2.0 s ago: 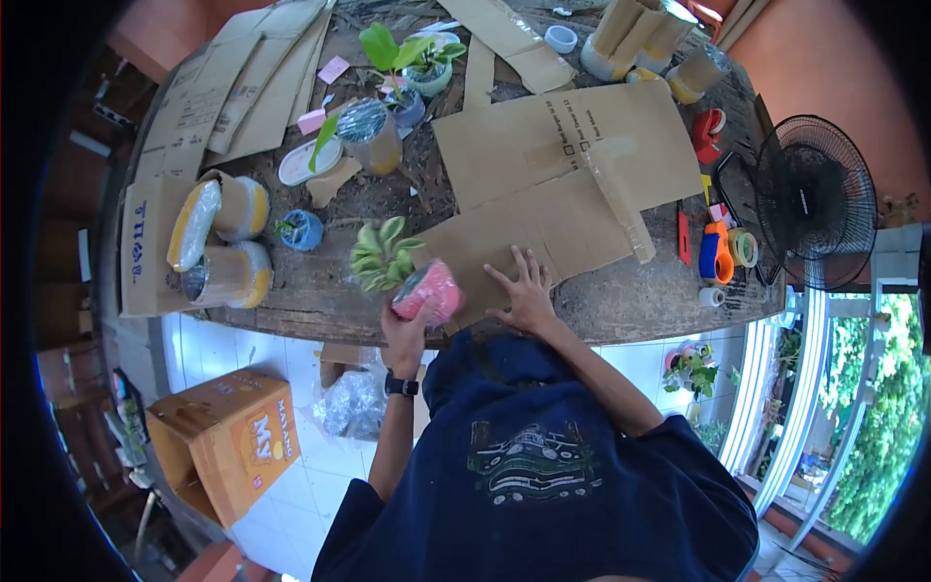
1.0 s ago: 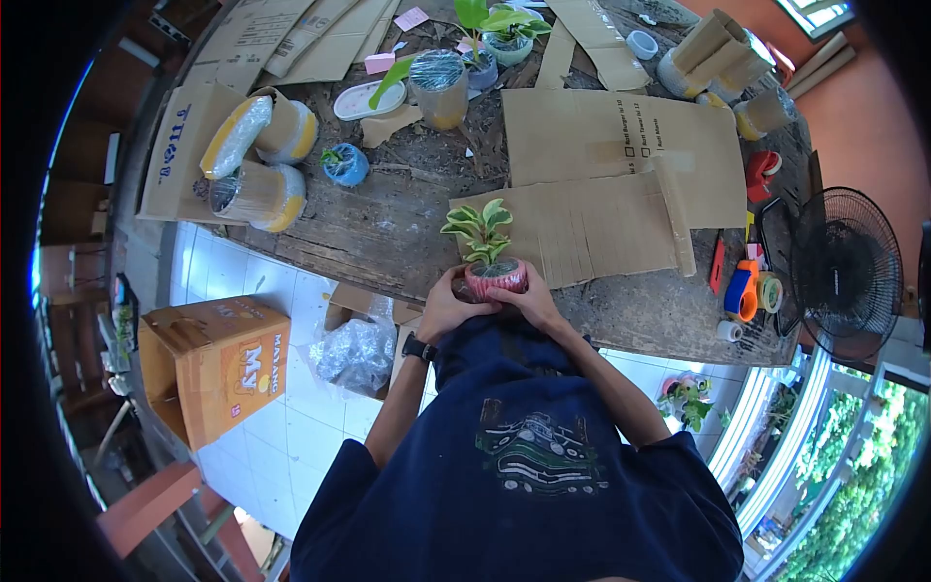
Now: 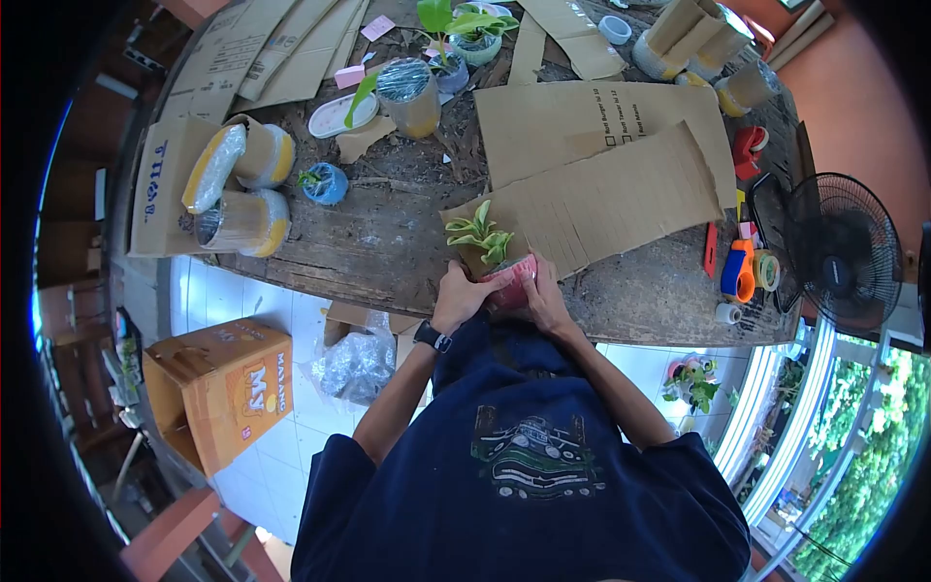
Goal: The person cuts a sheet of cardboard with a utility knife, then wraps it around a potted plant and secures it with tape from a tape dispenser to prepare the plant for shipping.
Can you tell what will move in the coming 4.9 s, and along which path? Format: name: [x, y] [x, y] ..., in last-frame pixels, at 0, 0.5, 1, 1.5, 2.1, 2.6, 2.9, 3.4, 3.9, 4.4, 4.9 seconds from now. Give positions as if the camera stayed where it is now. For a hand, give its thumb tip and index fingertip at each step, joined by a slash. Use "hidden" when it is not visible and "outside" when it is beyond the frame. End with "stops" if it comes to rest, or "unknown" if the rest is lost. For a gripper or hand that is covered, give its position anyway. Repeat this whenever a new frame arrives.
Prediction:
variegated plant in pink pot: [499, 265] [521, 271] [544, 278] [559, 278] [583, 291] [588, 293] [586, 286] [586, 284] [590, 279] [599, 285] [597, 282]
long plain cardboard strip: [589, 207] [595, 187] [589, 185] [605, 189] [588, 188] [612, 200] [615, 211] [615, 213] [603, 202] [589, 199] [591, 194]
left hand: [503, 276]/[469, 267] [529, 272]/[513, 275] [539, 275]/[544, 284] [559, 325]/[556, 308] [581, 326]/[588, 266] [580, 323]/[595, 271] [597, 293]/[591, 266] [598, 283]/[595, 266] [599, 280]/[599, 258] [591, 316]/[606, 264] [592, 310]/[601, 264]
right hand: [521, 273]/[534, 250] [520, 318]/[554, 245] [553, 322]/[562, 245] [577, 317]/[562, 255] [583, 318]/[585, 265] [574, 323]/[583, 307] [584, 308]/[578, 304] [598, 300]/[579, 297] [594, 294]/[577, 297] [592, 295]/[573, 302] [599, 299]/[579, 310]

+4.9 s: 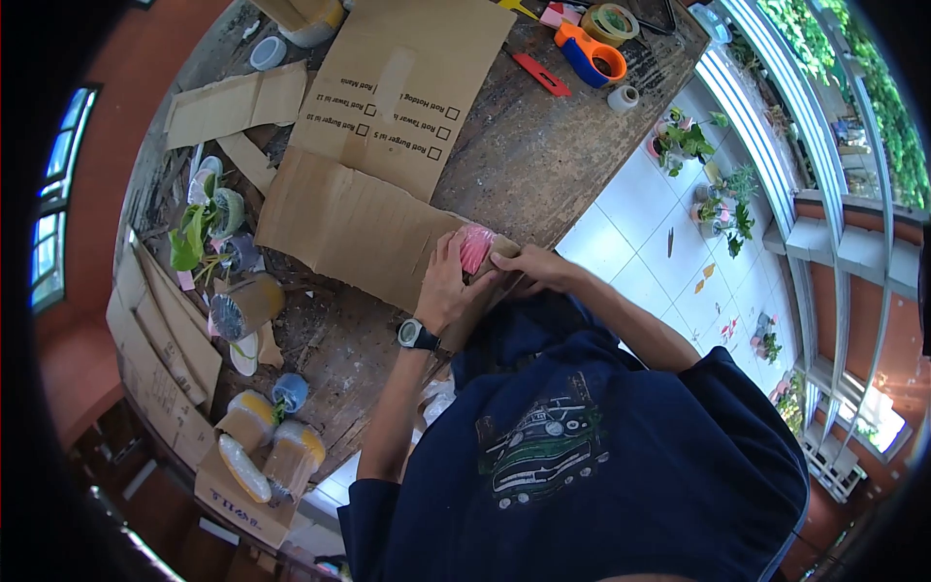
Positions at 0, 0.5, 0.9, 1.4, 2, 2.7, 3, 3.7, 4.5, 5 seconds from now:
long plain cardboard strip: [372, 233] [364, 241] [351, 247] [356, 249] [352, 251] [357, 247] [353, 246] [353, 248] [359, 248] [359, 255]
orange and blue tape dispenser: [589, 55] [583, 50] [592, 72] [640, 146] [503, 267] [492, 267] [496, 264] [502, 269] [536, 281] [521, 262]
right hand: [491, 256]/[495, 270] [573, 74]/[590, 66] [589, 94]/[607, 87] [672, 137]/[647, 147] [503, 258]/[512, 266] [478, 262]/[507, 273] [476, 254]/[506, 266] [504, 270]/[523, 281] [540, 287]/[556, 301] [514, 263]/[545, 271]

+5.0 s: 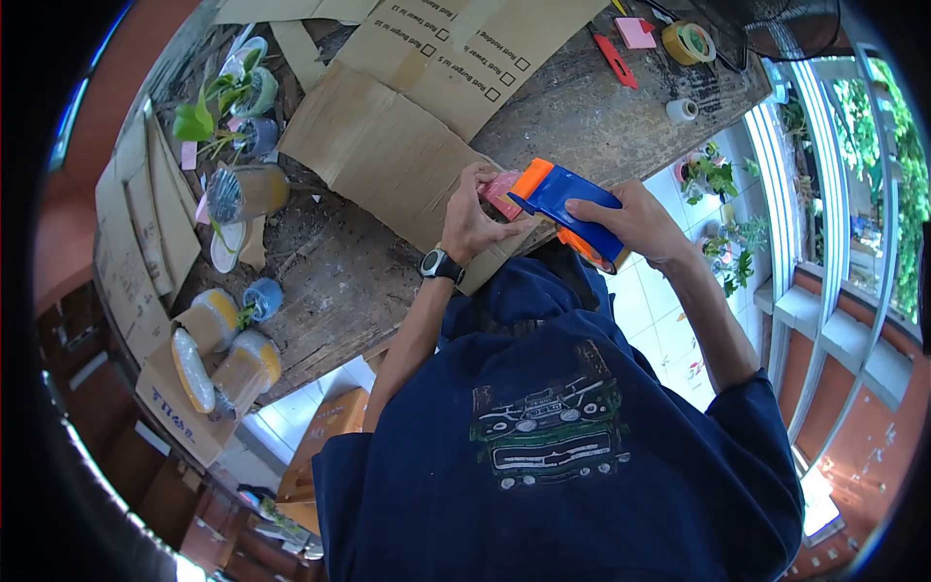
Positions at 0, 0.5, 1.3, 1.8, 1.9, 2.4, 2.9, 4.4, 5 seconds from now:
variegated plant in pink pot: [502, 194] [503, 195] [498, 204] [509, 191] [510, 192] [516, 199] [507, 197] [508, 209] [509, 211]
long plain cardboard strip: [393, 163] [380, 168] [386, 165] [387, 161] [385, 163] [413, 159] [427, 161] stops
orange and blue tape dispenser: [570, 211] [545, 160] [535, 208] [566, 234] [564, 239] [572, 257] [556, 242] [557, 251] [562, 252]
left hand: [532, 223]/[494, 169] [529, 225]/[457, 156] [518, 228]/[494, 179] [522, 221]/[499, 175] [521, 220]/[497, 175] [518, 228]/[495, 174] [510, 226]/[490, 173] [544, 196]/[535, 190] [536, 217]/[533, 185]
right hand: [567, 208]/[587, 230] [538, 143]/[560, 167] [529, 191]/[545, 213] [566, 234]/[579, 258] [567, 241]/[578, 266] [577, 266]/[579, 282] [564, 251]/[563, 260] [565, 263]/[567, 274] [570, 267]/[578, 275]

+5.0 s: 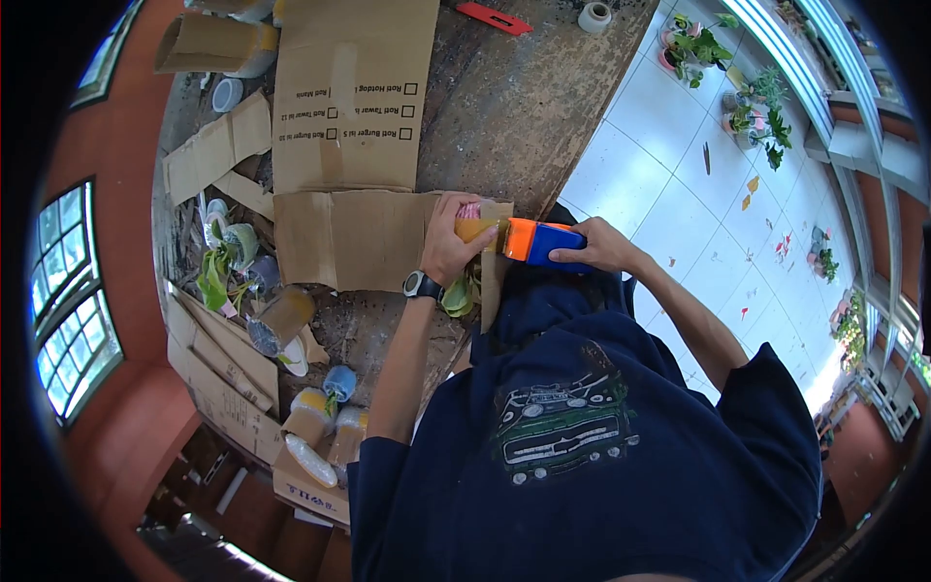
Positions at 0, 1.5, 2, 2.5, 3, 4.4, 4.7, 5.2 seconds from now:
variegated plant in pink pot: [467, 240] [469, 234] [467, 227] [463, 236] [449, 270] [442, 268] [451, 272] [448, 246]
long plain cardboard strip: [371, 242] [376, 243] [369, 248] [360, 249] [357, 260] [342, 246] [399, 267] [386, 220]
orange and blue tape dispenser: [543, 244] [531, 236] [563, 104] [549, 89] stops
left hand: [494, 231]/[477, 202] [503, 225]/[478, 199] [503, 222]/[457, 192] [480, 216]/[447, 187] [434, 233]/[440, 217] [387, 301]/[386, 295] [366, 300]/[383, 270] [439, 285]/[421, 259]
right hand: [552, 260]/[575, 254] [531, 248]/[561, 242] [548, 135]/[566, 129] [521, 213]/[462, 187] [493, 230]/[419, 234] [479, 242]/[412, 240] [475, 274]/[419, 237] [475, 282]/[437, 223]

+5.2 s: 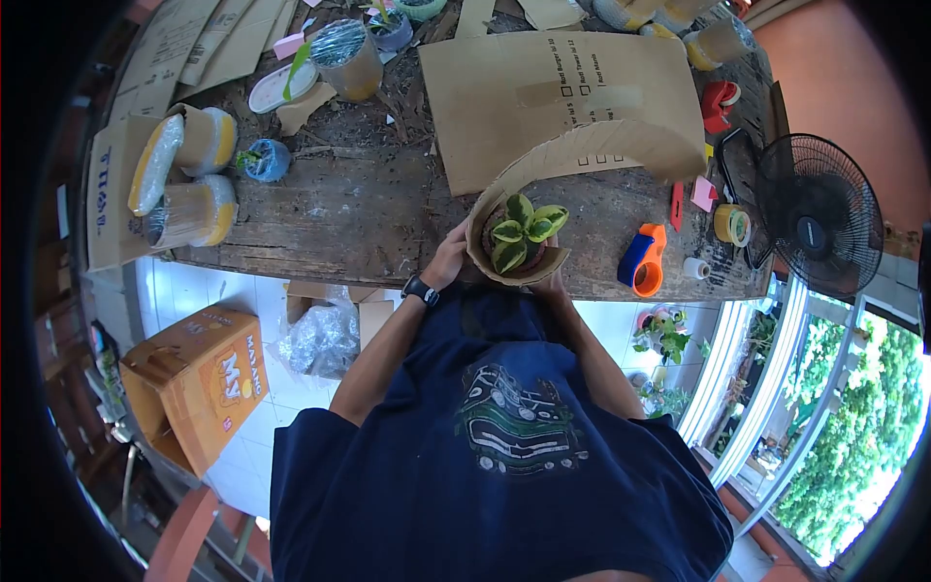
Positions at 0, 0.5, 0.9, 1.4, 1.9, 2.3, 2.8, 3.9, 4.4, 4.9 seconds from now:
variegated plant in pink pot: [521, 234] [501, 132] [462, 169] [486, 195] hidden hidden hidden hidden hidden hidden
long plain cardboard strip: [527, 169] [517, 160] [551, 120] [497, 144] [462, 168] [464, 188] [455, 192] [474, 190] [499, 179] [504, 191]
left hand: [481, 240]/[488, 211] [510, 270]/[495, 184] [382, 225]/[450, 188] [432, 190]/[454, 183] [477, 234]/[476, 217] [468, 243]/[468, 224] [476, 245]/[472, 225] [471, 259]/[470, 247] [489, 245]/[484, 218] [457, 208]/[417, 189]
right hand: [500, 272]/[530, 215] [505, 267]/[529, 170] [526, 245]/[542, 199] [509, 217]/[513, 186] [507, 240]/[521, 196] [514, 254]/[527, 196] [503, 265]/[524, 212] [477, 253]/[487, 204] [512, 249]/[503, 209] [489, 250]/[499, 205]

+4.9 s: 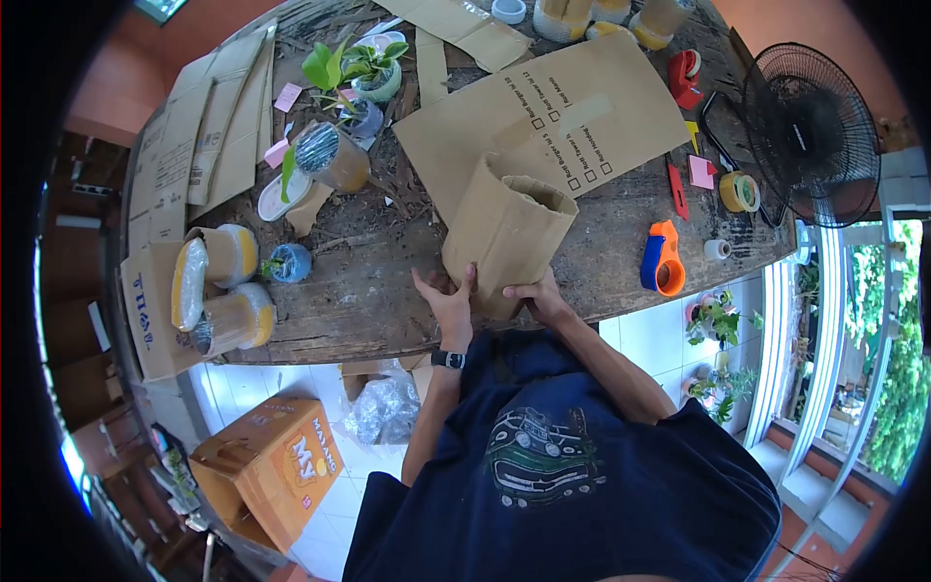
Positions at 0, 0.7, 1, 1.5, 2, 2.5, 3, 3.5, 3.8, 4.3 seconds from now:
variegated plant in pink pot: hidden [473, 283] [473, 290] [478, 290] [422, 258] hidden hidden hidden hidden hidden
long plain cardboard strip: [505, 240] [470, 298] [472, 303] [479, 302] [442, 268] [442, 282] [450, 258] [442, 250] [446, 261] [465, 272]
left hand: [467, 268]/[428, 260] [483, 324]/[461, 276] [477, 318]/[448, 270] [479, 309]/[445, 254] [478, 328]/[460, 280] [450, 329]/[466, 297] [479, 290]/[444, 274] [466, 265]/[431, 267] [463, 272]/[432, 269] [468, 309]/[457, 273]
right hand: [504, 299]/[504, 254] [475, 321]/[487, 241] [473, 320]/[483, 244] [474, 308]/[487, 244] [470, 320]/[470, 238] [494, 312]/[495, 240] [489, 300]/[491, 252] [477, 304]/[486, 257] [481, 294]/[480, 273] [475, 294]/[498, 251]

